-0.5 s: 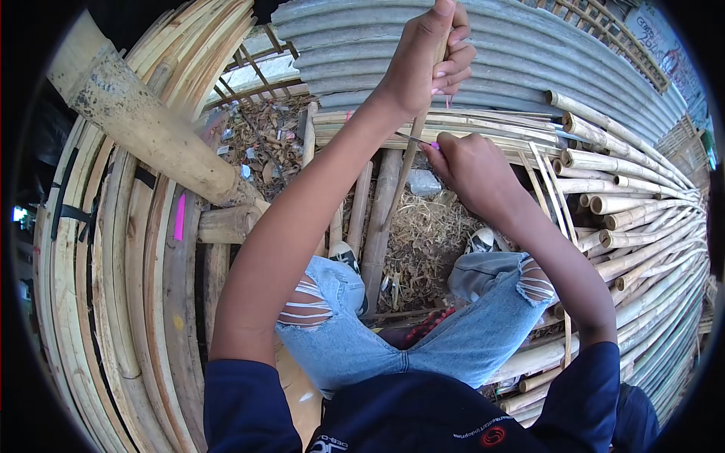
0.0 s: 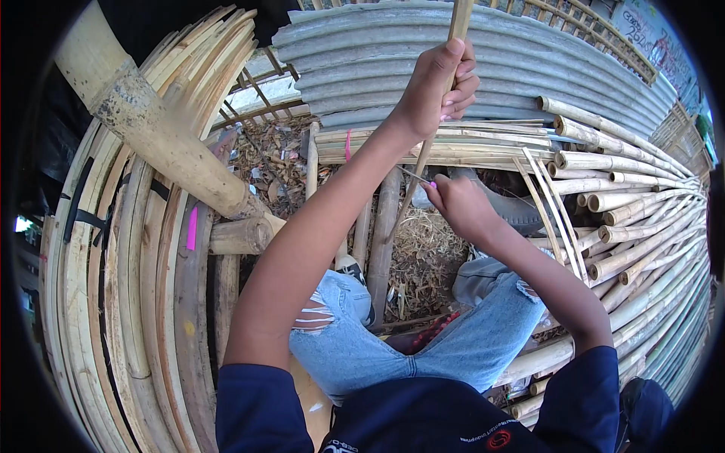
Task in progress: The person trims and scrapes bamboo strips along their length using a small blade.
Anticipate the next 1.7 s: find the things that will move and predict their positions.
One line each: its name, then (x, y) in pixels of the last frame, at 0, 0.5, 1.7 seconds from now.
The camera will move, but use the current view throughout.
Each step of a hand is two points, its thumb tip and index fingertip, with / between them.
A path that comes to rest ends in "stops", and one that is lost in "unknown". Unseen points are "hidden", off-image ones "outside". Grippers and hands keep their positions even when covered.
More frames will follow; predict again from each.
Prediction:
long bamboo strip: (432, 131) (415, 129) (398, 133)
left hand: (450, 35)/(460, 79) (427, 30)/(442, 71) (398, 23)/(420, 60)

